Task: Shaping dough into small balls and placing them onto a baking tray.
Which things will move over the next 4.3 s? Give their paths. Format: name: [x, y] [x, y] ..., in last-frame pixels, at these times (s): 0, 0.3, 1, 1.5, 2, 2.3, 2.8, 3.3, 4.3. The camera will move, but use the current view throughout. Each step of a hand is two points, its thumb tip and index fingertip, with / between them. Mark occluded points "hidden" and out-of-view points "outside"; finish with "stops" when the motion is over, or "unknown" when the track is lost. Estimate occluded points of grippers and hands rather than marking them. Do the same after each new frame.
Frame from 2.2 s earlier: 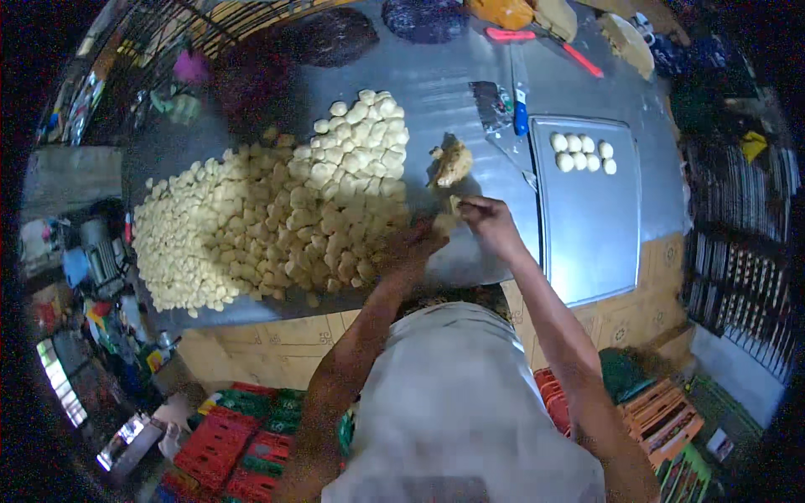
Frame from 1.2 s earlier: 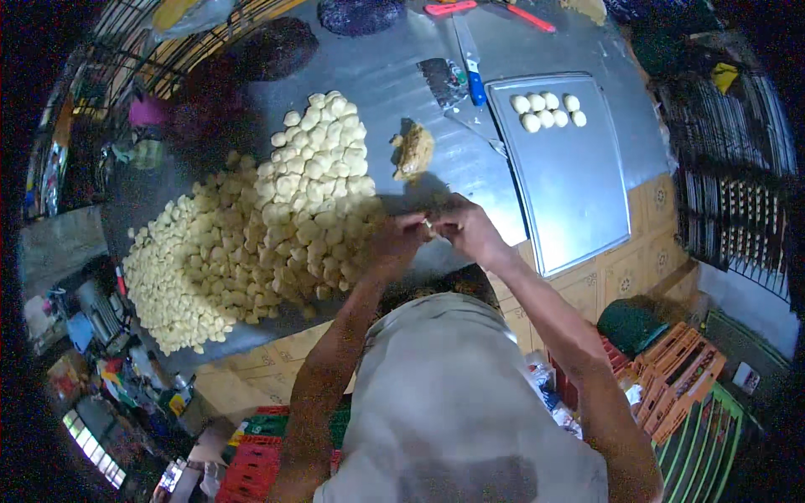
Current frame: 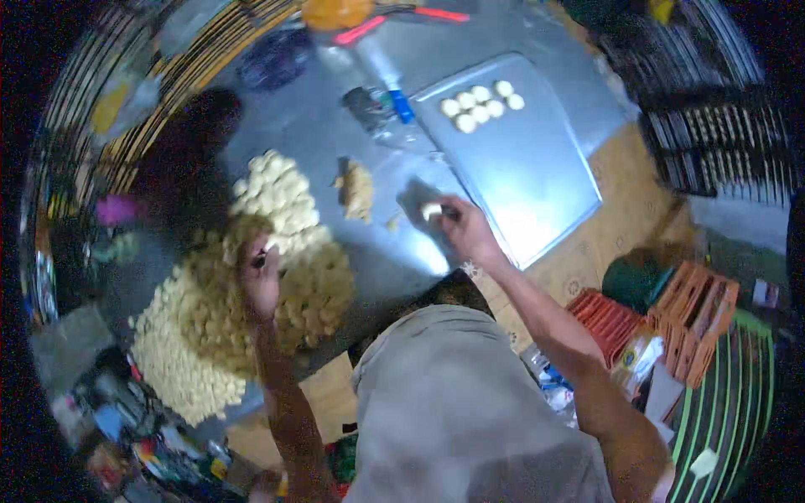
small dough ball: [431, 211] [514, 91] [517, 84] stops
small dough ball: [265, 249] [375, 268] [378, 274] [360, 262] [382, 228] [389, 240] [405, 258] [416, 257] [524, 96]
left hand: [282, 256]/[273, 241] [361, 272]/[359, 258] [380, 279]/[376, 265] [376, 255]/[365, 239] [389, 235]/[388, 226] [393, 252]/[391, 244] [402, 261]/[396, 247] [416, 272]/[409, 242] [306, 221]/[301, 215]
right hand: [438, 221]/[434, 207] [518, 103]/[515, 96] [382, 213]/[382, 206] [386, 212]/[386, 206] [406, 229]/[390, 210] [400, 244]/[387, 230] [409, 251]/[404, 247] [420, 251]/[411, 249] [521, 117]/[523, 105]

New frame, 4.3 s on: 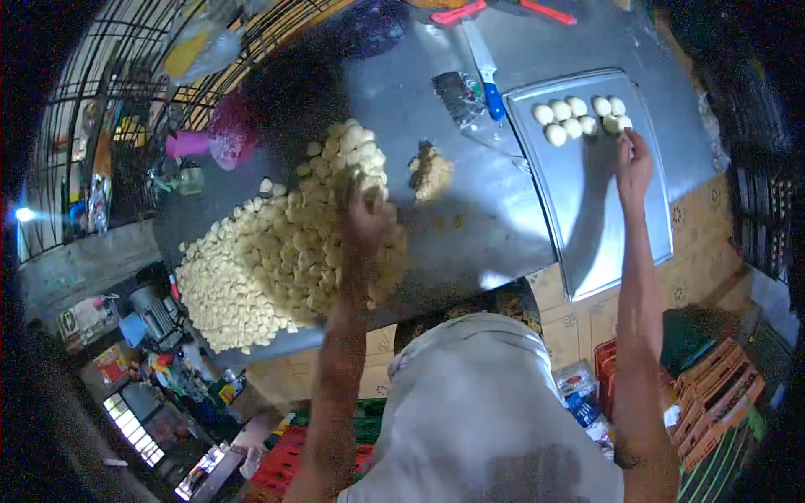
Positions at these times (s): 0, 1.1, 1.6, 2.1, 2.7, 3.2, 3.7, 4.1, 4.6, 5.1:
small dough ball: hidden [447, 214] [451, 233] [464, 247] [481, 262] [590, 152] [632, 112] stops
small dough ball: hidden hidden hidden hidden hidden hidden hidden [380, 155] [430, 263] [452, 223]
left hand: [379, 193]/[377, 186] [463, 233]/[461, 223] [459, 238]/[462, 227] [469, 251]/[469, 232] [478, 266]/[478, 236] [438, 235]/[442, 223] [382, 164]/[382, 166] [387, 168]/[382, 156] [437, 260]/[429, 237] [459, 239]/[451, 218]
right hand: [617, 145]/[621, 133] [469, 218]/[467, 220] [465, 245]/[464, 232] [475, 250]/[466, 241] [491, 256]/[485, 250] [584, 165]/[583, 155] [633, 128]/[634, 120] [490, 209]/[486, 201] [461, 195]/[454, 184] [468, 229]/[461, 218]

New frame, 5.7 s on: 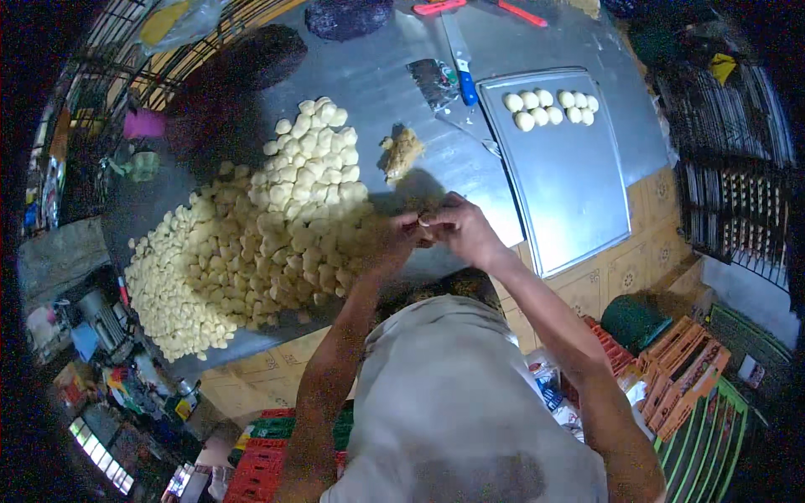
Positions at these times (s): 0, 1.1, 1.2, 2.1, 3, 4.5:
small dough ball: [425, 223] [446, 224] [503, 171] [597, 118] stops
small dough ball: hidden hidden hidden [357, 128] [395, 237] [446, 219]
left hand: [430, 238]/[427, 223] [409, 214]/[407, 192] [415, 213]/[414, 192] [354, 141]/[354, 137] [398, 220]/[397, 208] [447, 231]/[448, 223]
right hand: [435, 228]/[428, 220] [464, 215]/[461, 205] [507, 187]/[506, 174] [494, 195]/[489, 184] [428, 219]/[416, 207] [454, 226]/[446, 214]

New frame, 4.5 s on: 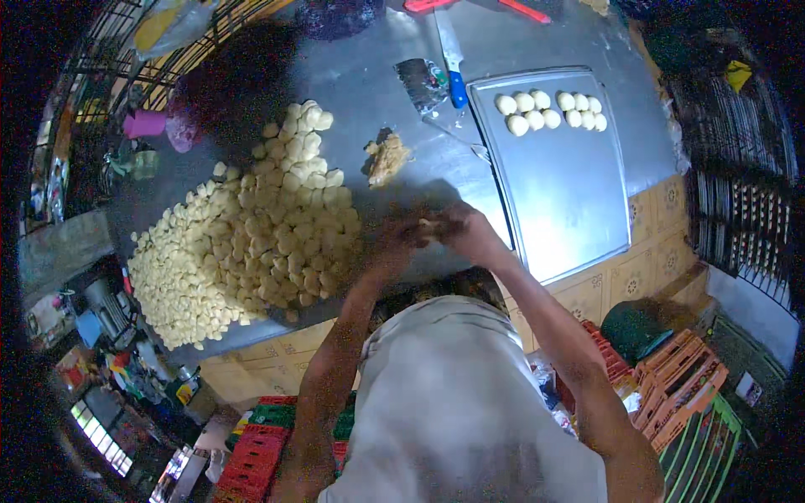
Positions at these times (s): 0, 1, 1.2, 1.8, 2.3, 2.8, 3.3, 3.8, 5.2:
small dough ball: [428, 226] [431, 245] [431, 246] [531, 166] stops
small dough ball: hidden hidden hidden [398, 249] [385, 251] [405, 197] [417, 216] [428, 235] [542, 181]
small dough ball: hidden hidden hidden hidden hidden hidden [395, 263] hidden [409, 250]
left hand: [432, 236]/[435, 228] [420, 253]/[414, 219] [398, 256]/[405, 236] [402, 263]/[406, 247] [385, 257]/[385, 241] [404, 217]/[400, 203] [413, 226]/[416, 210] [424, 235]/[425, 220] [411, 259]/[414, 244]
right hand: [438, 232]/[431, 219] [437, 245]/[434, 238] [439, 245]/[434, 232] [515, 187]/[516, 173] [405, 178]/[399, 165] [422, 213]/[409, 199] [429, 234]/[420, 217] [433, 234]/[422, 222] [530, 196]/[539, 178]

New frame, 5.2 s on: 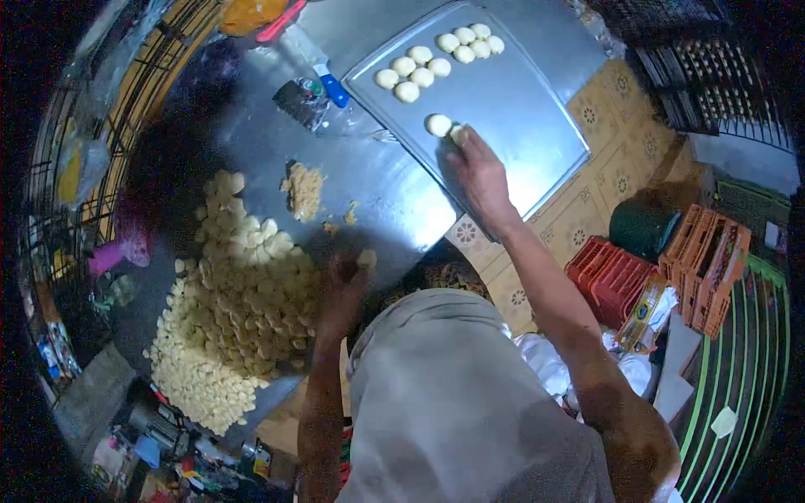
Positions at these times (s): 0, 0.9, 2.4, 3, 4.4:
small dough ball: [366, 260] [344, 273] [343, 234] [370, 244] [454, 114]
left hand: [368, 268]/[366, 253] [351, 282]/[347, 267] [350, 244]/[347, 227] [371, 250]/[372, 237] [375, 272]/[372, 250]
right hand: [457, 154]/[458, 133] [339, 227]/[325, 210] [358, 241]/[348, 236] [386, 247]/[387, 243] [454, 136]/[452, 122]

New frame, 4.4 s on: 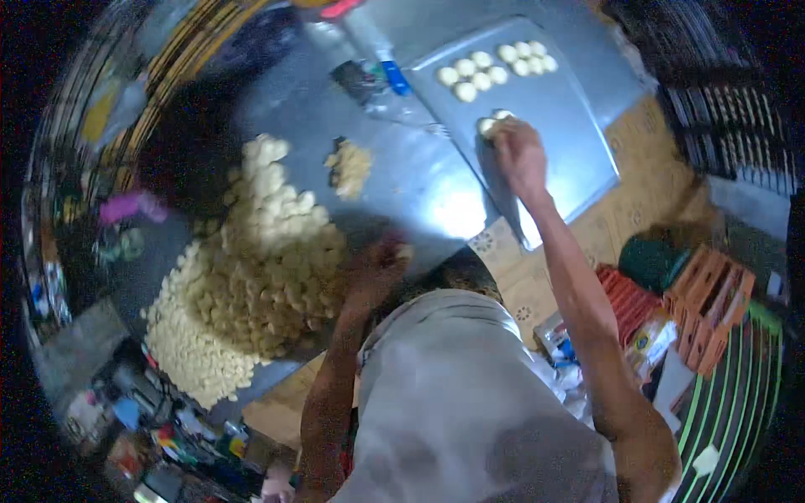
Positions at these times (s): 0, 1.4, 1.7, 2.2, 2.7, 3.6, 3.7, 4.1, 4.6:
small dough ball: [402, 251] [384, 212] [382, 219] [401, 230] [402, 232] [513, 134] stops
small dough ball: hidden hidden hidden hidden hidden hidden [309, 199] [348, 242] [364, 231]
left hand: [402, 260]/[402, 239] [394, 225]/[391, 209] [392, 234]/[391, 220] [401, 240]/[403, 233] [405, 240]/[398, 220] [303, 207]/[297, 198] [307, 212]/[302, 201] [328, 245]/[329, 229] [378, 238]/[376, 225]
right hand: [498, 139]/[497, 126] [403, 213]/[394, 198] [399, 230]/[389, 220] [418, 232]/[405, 223] [418, 229]/[412, 224] [508, 152]/[509, 140] [485, 165]/[484, 151] [361, 190]/[350, 179] [378, 200]/[367, 194]

